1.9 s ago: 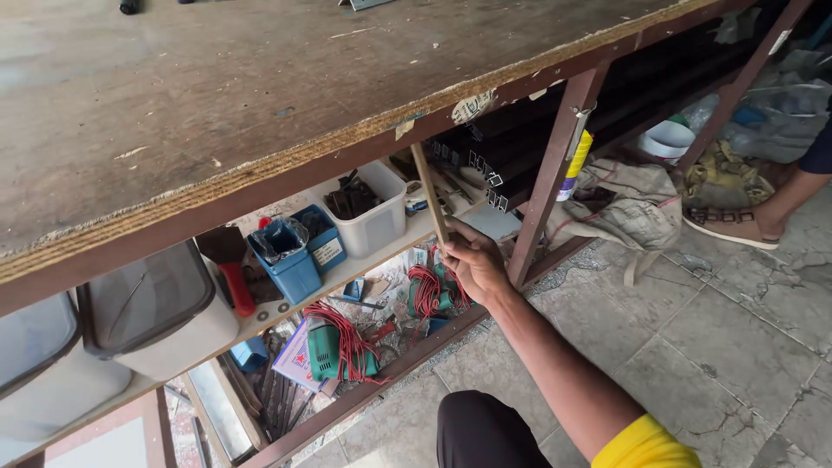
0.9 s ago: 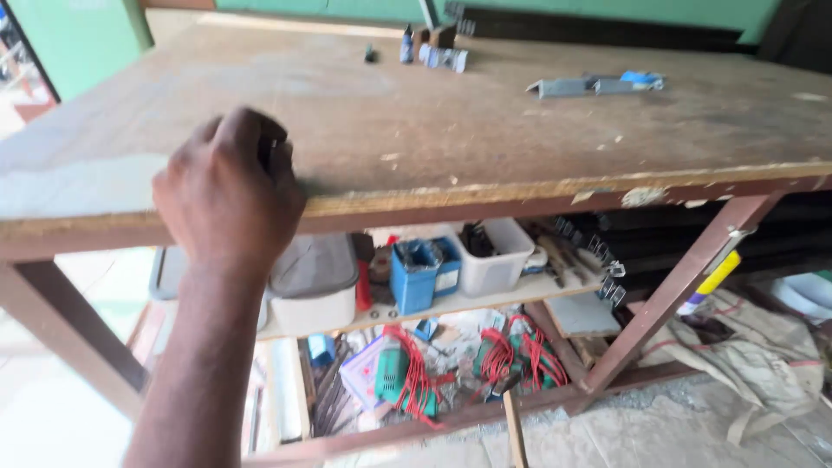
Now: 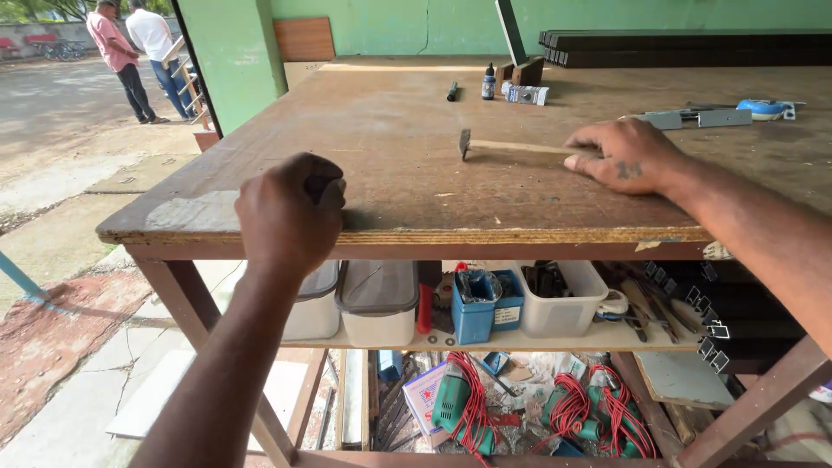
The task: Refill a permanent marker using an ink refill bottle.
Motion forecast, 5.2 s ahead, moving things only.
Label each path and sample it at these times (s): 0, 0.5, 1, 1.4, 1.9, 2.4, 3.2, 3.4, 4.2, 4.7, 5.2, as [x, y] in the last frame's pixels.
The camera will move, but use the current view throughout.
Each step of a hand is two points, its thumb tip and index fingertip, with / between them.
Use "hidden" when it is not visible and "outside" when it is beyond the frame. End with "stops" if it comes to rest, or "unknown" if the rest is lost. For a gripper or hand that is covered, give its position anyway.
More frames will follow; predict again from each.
wooden-handled hammer: [543, 149] [503, 173] stops
blue ink refill bottle: [489, 87] [489, 87] [489, 87] [489, 87] [522, 110] [460, 129] [451, 138] [454, 140] [447, 135] [440, 138] [434, 147]
black bottle cap: [490, 70] [490, 70] [490, 70] [490, 70] hidden hidden [447, 115] [448, 119] [444, 109] [483, 146] [476, 151]
left hand: [340, 183]/[338, 178] [376, 145]/[375, 142] [429, 116]/[430, 110] [424, 143]/[429, 137] [441, 149]/[446, 141] [477, 143]/[461, 145] [467, 144]/[453, 147] [468, 146]/[455, 147] [462, 139]/[455, 143] [456, 141]/[444, 146] [433, 111]/[432, 100]
right hand: [567, 167]/[570, 154] [557, 149]/[553, 136] [534, 99]/[537, 89] [501, 100]/[493, 84] [522, 103]/[521, 94] [460, 115]/[472, 107] [458, 132]/[454, 117] [459, 126]/[455, 117] [460, 118]/[456, 108] [492, 151]/[491, 135] [489, 123]/[490, 103]

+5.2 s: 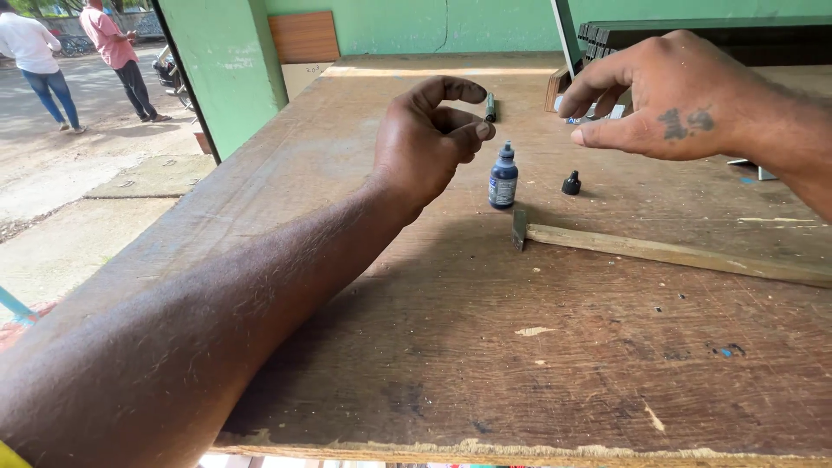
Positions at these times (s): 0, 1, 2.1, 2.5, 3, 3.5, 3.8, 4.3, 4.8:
small thin nail: hidden [531, 114] [506, 100] [510, 110] [515, 122] [508, 150] stops
left hand: [491, 126]/[487, 110] [522, 115]/[503, 79] [507, 111]/[503, 107] [531, 107]/[532, 91] [516, 117]/[515, 111] [509, 139]/[504, 118] stops
right hand: [578, 141]/[573, 108] [539, 120]/[540, 115] [557, 104]/[556, 98] [573, 100]/[568, 105] [578, 124]/[579, 114] [576, 130]/[581, 120] [579, 125]/[584, 114] [576, 126]/[584, 115] [587, 111]/[593, 106]

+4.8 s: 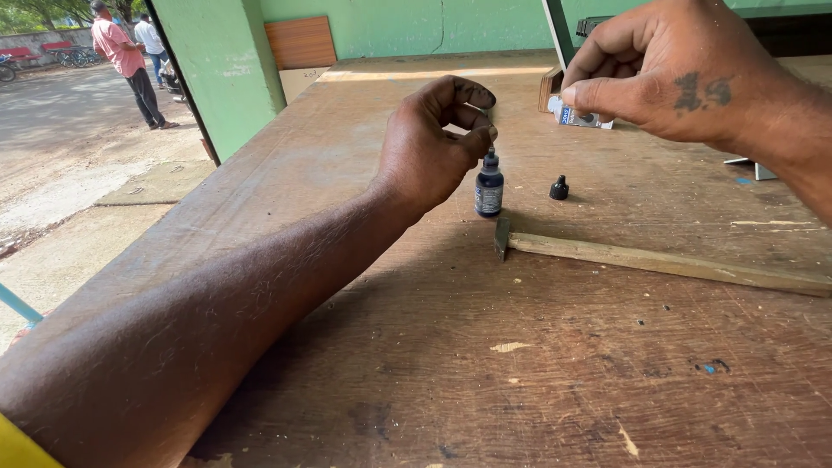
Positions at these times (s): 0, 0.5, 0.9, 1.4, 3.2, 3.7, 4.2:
wooden-handled hammer: [657, 263] [657, 263] [662, 254] [629, 48] [614, 85] [611, 79] [636, 109]
right hand: [569, 100]/[576, 94] [573, 117]/[591, 104] [629, 271]/[633, 239] [652, 45]/[648, 43] [639, 74]/[638, 74] [640, 48]/[630, 55] [646, 108]/[664, 91]

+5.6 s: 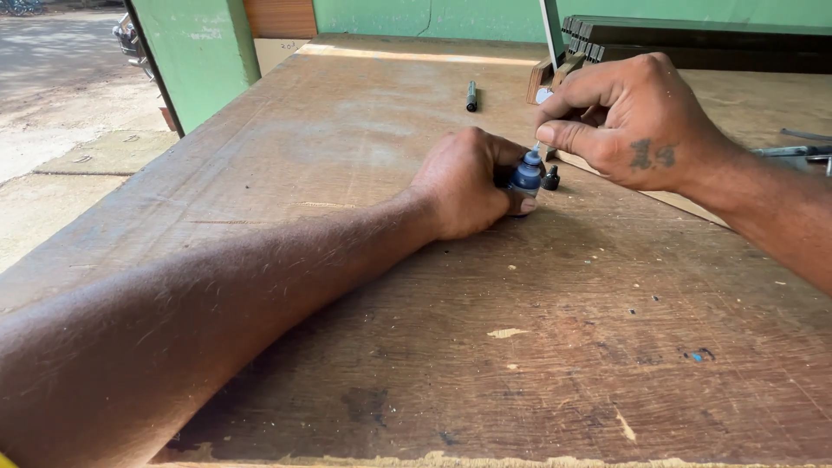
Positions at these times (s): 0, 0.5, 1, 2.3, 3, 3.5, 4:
small thin nail: [537, 144] [541, 141] [532, 142] [540, 133] [537, 138] [535, 142] [547, 110]
right hand: [544, 133]/[545, 118] [541, 125]/[539, 118] [532, 135]/[529, 124] [555, 103]/[544, 104] [547, 120]/[542, 120] [541, 127]/[537, 123] [555, 91]/[546, 99]

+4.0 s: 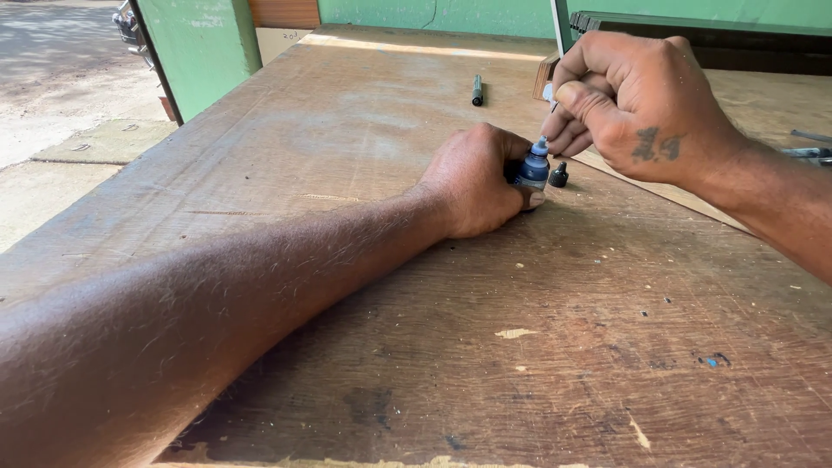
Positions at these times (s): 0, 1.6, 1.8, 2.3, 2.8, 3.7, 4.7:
blue ink refill bottle: [533, 175] hidden hidden hidden hidden [576, 197] [560, 191]
black bottle cap: [558, 175] [558, 175] [558, 175] [558, 175] [558, 175] [558, 175] [556, 153]
left hand: [534, 203]/[528, 179] [523, 322]/[518, 306] [491, 402]/[490, 387] [476, 459]/[476, 442] [535, 420]/[530, 399] [552, 219]/[542, 191] [559, 225]/[545, 179]
right hand: [562, 89]/[553, 97] outside outside outside outside outside [576, 155]/[557, 141]

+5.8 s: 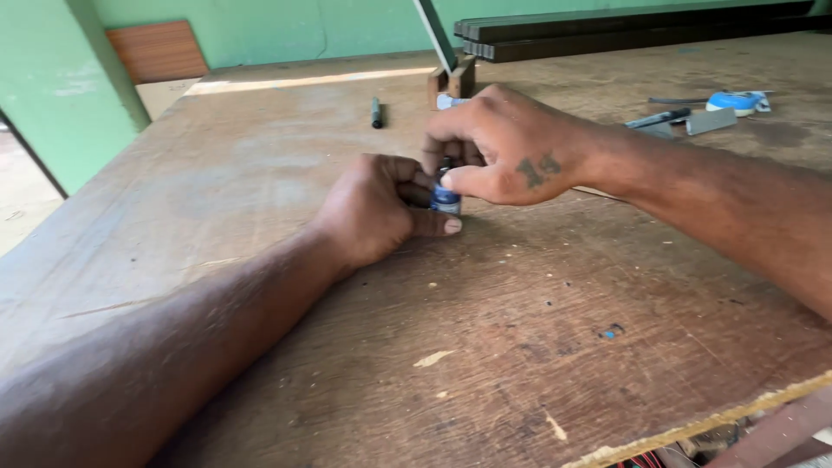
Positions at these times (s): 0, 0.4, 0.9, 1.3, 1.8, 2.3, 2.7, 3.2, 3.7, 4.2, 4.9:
blue ink refill bottle: [446, 202] [437, 204] [472, 191] [444, 181] stops
black bottle cap: [446, 169] [435, 165] [475, 151] [444, 151] stops
black permanent marker: [377, 112] [377, 112] [377, 112] [370, 130] [337, 104] [379, 28] [379, 98] [366, 105] [361, 110] [383, 120] [387, 121]
left hand: [455, 229]/[437, 208] [451, 231]/[443, 201] [400, 120]/[387, 89] [359, 137]/[354, 123] [311, 113]/[307, 116] [306, 46]/[304, 41] [381, 118]/[367, 112] [375, 122]/[363, 104] [381, 121]/[367, 106] [394, 131]/[381, 117] [394, 137]/[385, 116]
right hand: [432, 187]/[435, 169] [430, 184]/[446, 170] [460, 175]/[468, 152] [474, 131]/[481, 101] [481, 83]/[487, 68] [431, 64]/[453, 47] [442, 114]/[444, 101] [449, 101]/[463, 125] [427, 122]/[439, 76] [459, 122]/[472, 115] [447, 141]/[455, 102]

